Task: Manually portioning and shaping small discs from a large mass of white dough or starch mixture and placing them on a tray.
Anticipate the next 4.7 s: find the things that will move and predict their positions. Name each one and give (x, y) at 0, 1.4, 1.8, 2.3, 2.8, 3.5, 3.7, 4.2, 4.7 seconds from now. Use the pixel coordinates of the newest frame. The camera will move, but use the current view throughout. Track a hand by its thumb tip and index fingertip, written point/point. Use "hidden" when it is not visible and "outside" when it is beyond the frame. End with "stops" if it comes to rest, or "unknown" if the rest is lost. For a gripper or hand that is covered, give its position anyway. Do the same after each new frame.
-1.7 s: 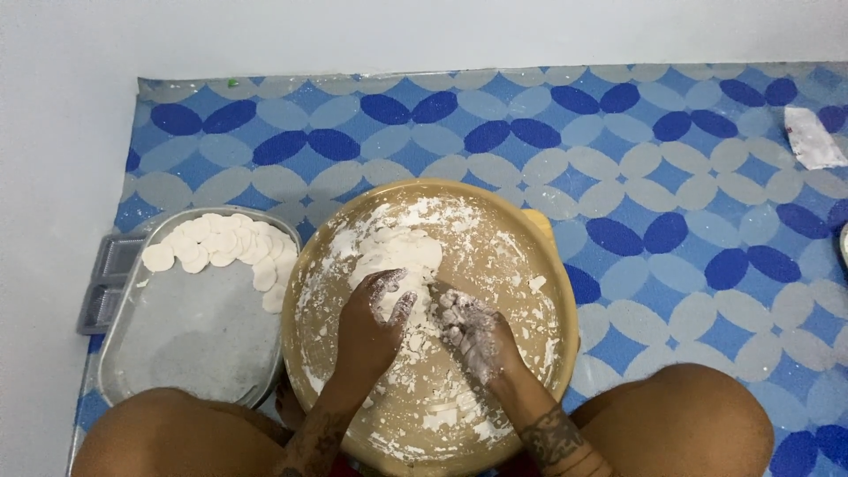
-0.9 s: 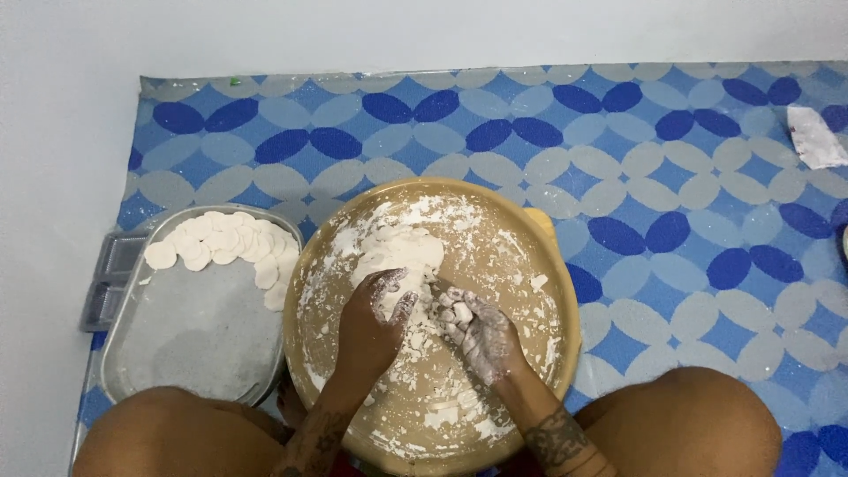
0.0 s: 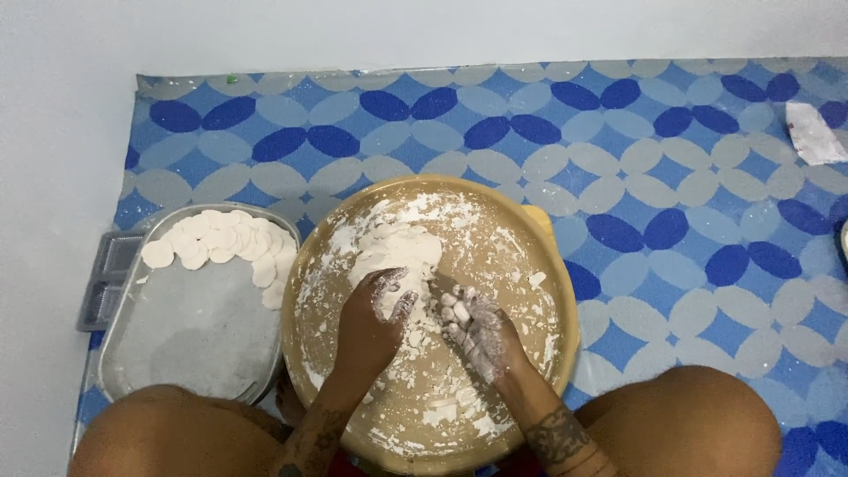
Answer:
small piece of white dough: (458, 311) (439, 326) (443, 323) (448, 328) (445, 325) (441, 319) stops
left hand: (418, 297)/(403, 272) (419, 344)/(439, 312) (420, 349)/(440, 312) (430, 361)/(444, 310) (428, 348)/(438, 317) (410, 349)/(433, 314) (408, 343)/(431, 318) (428, 349)/(428, 297) (418, 337)/(420, 326)
right hand: (472, 298)/(456, 292) (446, 339)/(445, 336) (445, 335)/(448, 325) (458, 335)/(447, 325) (445, 335)/(440, 328) (445, 337)/(441, 330) (440, 339)/(443, 322) (449, 324)/(441, 317) (443, 332)/(442, 322)

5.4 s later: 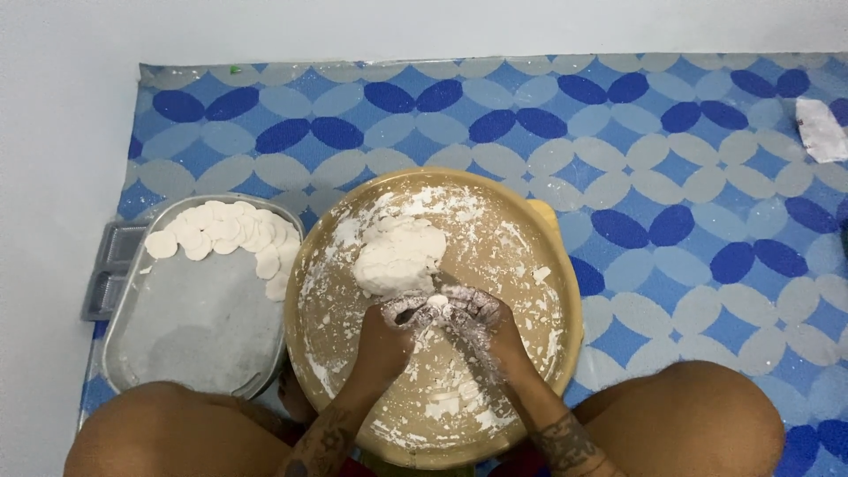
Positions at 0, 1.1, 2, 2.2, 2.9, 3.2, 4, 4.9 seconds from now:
small piece of white dough: (437, 303) (438, 307) (435, 322) (431, 326) (435, 321) (434, 307) (434, 318) (441, 317)

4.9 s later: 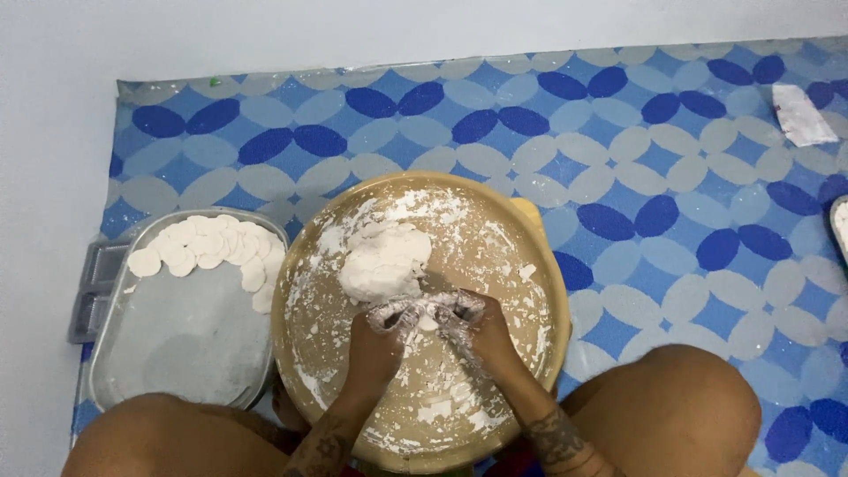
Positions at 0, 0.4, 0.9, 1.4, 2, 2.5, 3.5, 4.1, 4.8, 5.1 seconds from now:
small piece of white dough: (427, 319) (423, 311) (420, 310) (428, 302) (426, 302) (423, 312) (427, 307) (419, 313) (424, 318) (425, 306)
left hand: (409, 327)/(405, 318) (412, 318)/(407, 313) (406, 311)/(398, 304) (409, 319)/(404, 314) (407, 313)/(395, 299) (411, 327)/(399, 311) (403, 335)/(387, 310) (412, 317)/(400, 297) (418, 310)/(408, 295) (422, 309)/(416, 300)
right hand: (437, 321)/(437, 304) (437, 318)/(436, 296) (432, 318)/(430, 298) (443, 317)/(445, 292) (433, 312)/(436, 283) (426, 321)/(431, 284) (437, 315)/(435, 314) (432, 316)/(429, 290) (437, 315)/(434, 303) (443, 310)/(445, 272)

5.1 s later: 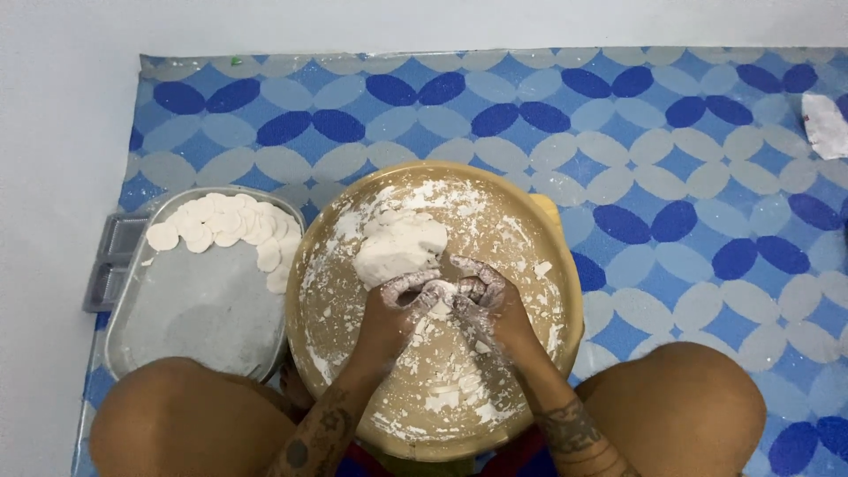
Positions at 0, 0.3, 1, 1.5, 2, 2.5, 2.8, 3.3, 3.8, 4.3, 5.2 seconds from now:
left hand: (439, 296)/(433, 288) (437, 296)/(434, 293) (430, 301)/(416, 282) (424, 310)/(419, 290) (436, 307)/(423, 287) (431, 306)/(424, 291) (430, 308)/(421, 293) (432, 300)/(418, 284) (422, 303)/(423, 283) (417, 304)/(413, 287) (427, 302)/(418, 281)
right hand: (459, 299)/(462, 262) (460, 302)/(456, 289) (449, 302)/(450, 279) (455, 305)/(454, 305) (458, 297)/(459, 269) (456, 304)/(453, 296) (449, 305)/(447, 297) (450, 301)/(453, 275) (456, 304)/(455, 288) (450, 300)/(450, 279) (449, 306)/(451, 277)

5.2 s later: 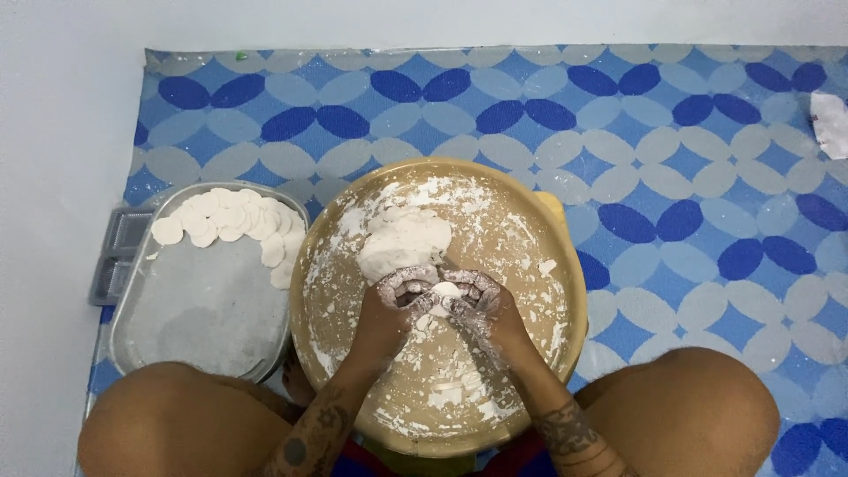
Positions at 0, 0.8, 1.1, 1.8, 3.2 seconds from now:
left hand: (429, 301)/(420, 280) (435, 306)/(426, 281) (432, 307)/(421, 283) (441, 305)/(432, 284) (188, 276)/(185, 278)
right hand: (451, 305)/(453, 276) (454, 308)/(456, 284) (453, 302)/(453, 284) (455, 309)/(457, 287) (251, 240)/(255, 234)

